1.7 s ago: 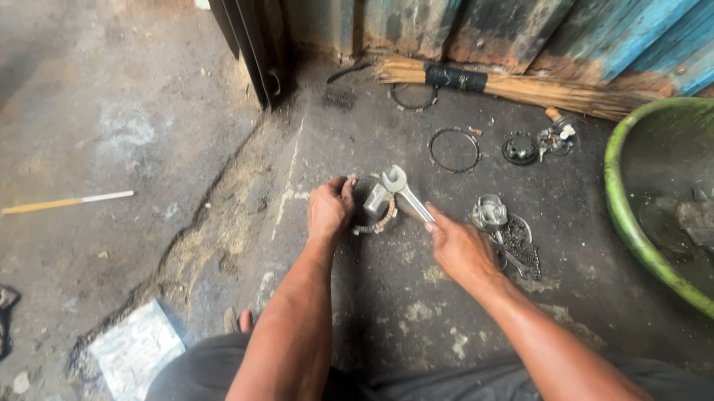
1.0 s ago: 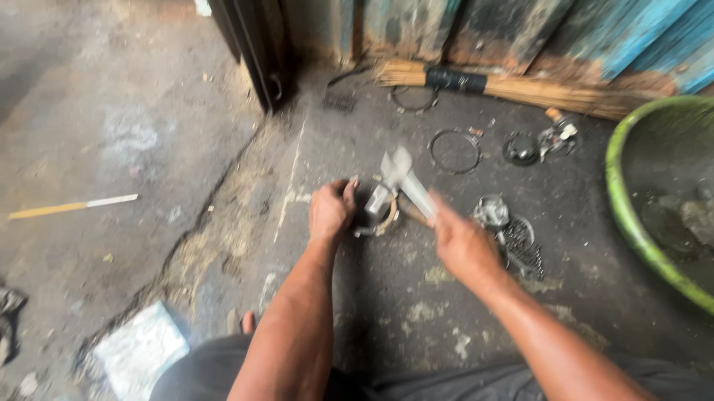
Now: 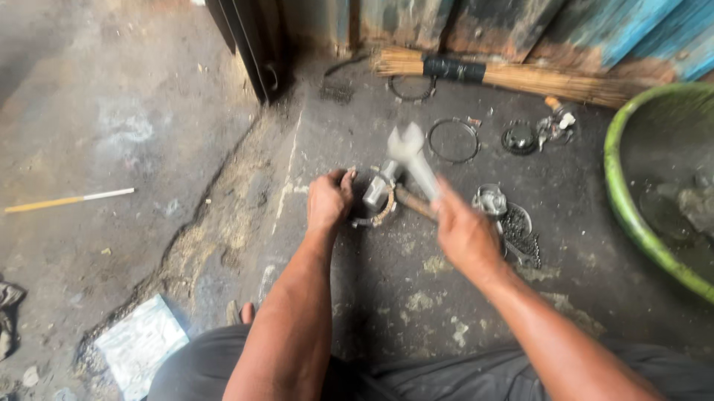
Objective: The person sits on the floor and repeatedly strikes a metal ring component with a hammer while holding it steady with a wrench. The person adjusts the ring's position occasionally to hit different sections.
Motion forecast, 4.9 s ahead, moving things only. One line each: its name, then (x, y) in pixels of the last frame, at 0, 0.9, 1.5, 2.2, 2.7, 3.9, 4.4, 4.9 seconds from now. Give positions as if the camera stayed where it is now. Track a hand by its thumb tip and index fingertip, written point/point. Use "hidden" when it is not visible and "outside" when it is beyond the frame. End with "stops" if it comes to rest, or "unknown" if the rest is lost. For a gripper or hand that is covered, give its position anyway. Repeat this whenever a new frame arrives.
silver open-end wrench: (430, 187) (418, 199) (412, 205) (423, 187) (416, 197) (443, 171) (412, 206) (422, 180)
right hand: (438, 211)/(441, 185) (430, 213)/(431, 182) (429, 218)/(424, 190) (430, 200)/(430, 169) (428, 210)/(429, 183) (442, 198)/(445, 170) (426, 215)/(422, 185) (427, 202)/(425, 171)

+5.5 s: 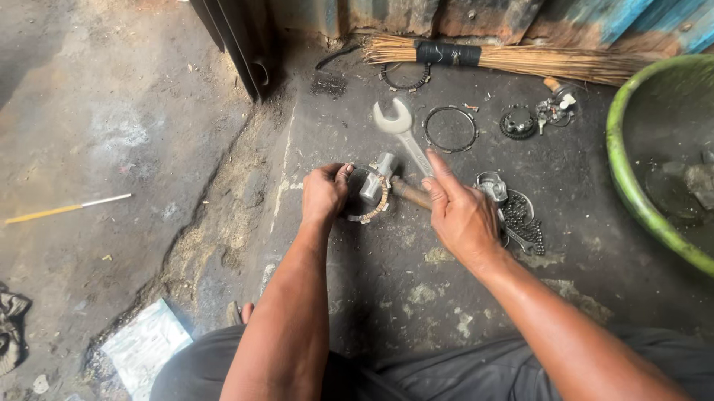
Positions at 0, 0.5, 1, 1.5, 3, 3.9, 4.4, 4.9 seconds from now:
silver open-end wrench: (423, 164) (417, 193) (431, 161) (409, 187) (437, 199) (407, 199) (438, 155) (414, 197)
right hand: (430, 191)/(430, 160) (431, 204)/(429, 176) (432, 191)/(434, 159) (426, 197)/(423, 172) (438, 212)/(441, 201) (424, 211)/(417, 179) (441, 181)/(447, 148) (425, 205)/(426, 173)

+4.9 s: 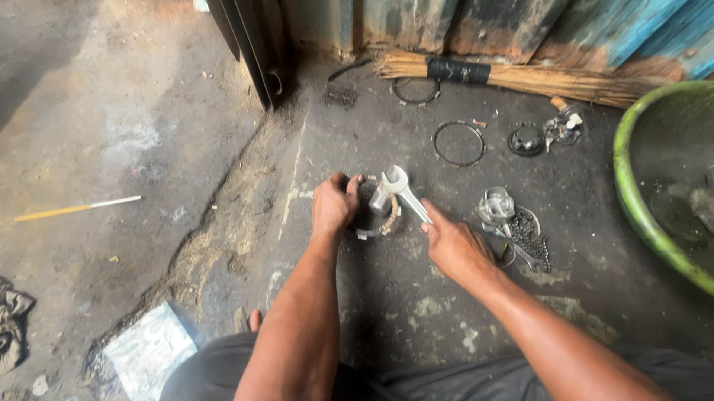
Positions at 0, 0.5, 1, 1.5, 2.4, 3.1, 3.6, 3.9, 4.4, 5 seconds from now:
silver open-end wrench: (419, 209) (436, 176) (414, 206) (426, 184) (442, 199) (421, 189) (430, 179) (430, 181) (441, 201) (442, 190)
toothed metal clutch ring with tan pads: (374, 206) (373, 206) (372, 208) (372, 209) (366, 195) (373, 205) (372, 206) (372, 207) (382, 183) (388, 207)
left hand: (359, 175)/(347, 183) (360, 177)/(346, 188) (358, 176)/(347, 184) (357, 177)/(348, 186) (337, 168)/(336, 179) (354, 179)/(352, 183) (352, 179)/(349, 182) (353, 180)/(349, 183) (348, 157)/(350, 166) (368, 167)/(362, 186)
right hand: (431, 218)/(432, 186) (439, 203)/(444, 169) (427, 219)/(425, 182) (433, 212)/(429, 176) (441, 204)/(444, 181) (439, 208)/(437, 175) (438, 209)/(435, 176) (435, 208)/(436, 177) (415, 210)/(424, 205) (418, 207)/(423, 190)

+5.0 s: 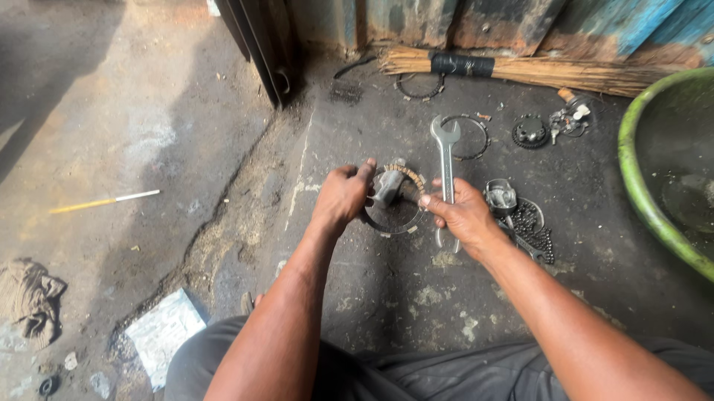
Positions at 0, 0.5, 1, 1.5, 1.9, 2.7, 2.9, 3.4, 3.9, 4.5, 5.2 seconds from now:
silver open-end wrench: (447, 184) (449, 186) (432, 196) (432, 202) (437, 209) (447, 189) (431, 203) (428, 192) (452, 168) (435, 182) (433, 179)
toothed metal clutch ring with tan pads: (394, 200) (371, 188) (381, 189) (375, 185) (375, 163) stops
left hand: (373, 161)/(368, 180) (346, 159)/(353, 172) (359, 159)/(360, 164) (376, 197)/(372, 205) (369, 180)/(360, 177) (364, 175)/(352, 171) (363, 169)/(347, 164) stops
right hand: (423, 200)/(429, 184) (446, 201)/(433, 178) (445, 218)/(442, 199) (435, 217)/(434, 198) (440, 227)/(441, 213) (452, 209)/(455, 185) (440, 220)/(441, 196) (440, 213)/(444, 185) (450, 199)/(459, 169) (442, 205)/(447, 171) (438, 203)/(442, 168)

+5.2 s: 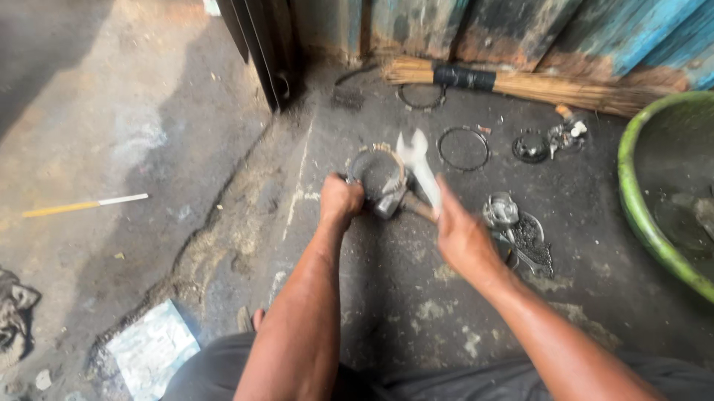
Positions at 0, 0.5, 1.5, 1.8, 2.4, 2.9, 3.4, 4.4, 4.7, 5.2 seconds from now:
silver open-end wrench: (432, 189) (435, 192) (429, 199) (436, 187) (446, 177) (425, 200) (427, 204) (425, 207) (424, 208) (438, 182)
left hand: (359, 181)/(341, 176) (359, 183)/(345, 182) (355, 186)/(346, 184) (357, 181)/(344, 181) (356, 183)/(343, 181) (356, 181)/(343, 178) (356, 181)/(342, 180) (357, 188)/(350, 188) (356, 189)/(348, 187) (358, 184)/(345, 185)
right hand: (436, 214)/(441, 178) (439, 216)/(445, 184) (435, 219)/(439, 185) (437, 214)/(444, 180) (442, 205)/(454, 166) (435, 215)/(439, 181) (435, 212)/(440, 181) (436, 218)/(439, 187) (437, 219)/(440, 186) (444, 208)/(449, 175)

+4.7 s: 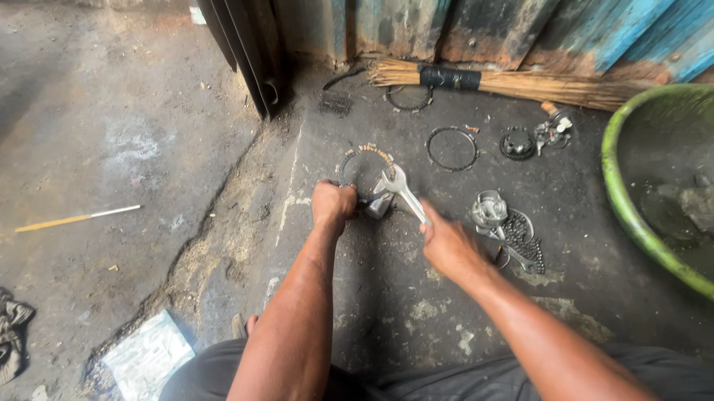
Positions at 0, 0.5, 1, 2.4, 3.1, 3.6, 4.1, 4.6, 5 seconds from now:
silver open-end wrench: (416, 208) (429, 182) (418, 208) (428, 179) (431, 173) (411, 200) (413, 200) (415, 206) (417, 189)
right hand: (429, 219)/(431, 186) (435, 208)/(439, 175) (430, 219)/(429, 184) (430, 206)/(437, 171) (432, 203)/(439, 165) (427, 213)/(425, 179) (427, 215)/(426, 183) (422, 211)/(421, 177) (419, 205)/(421, 169)

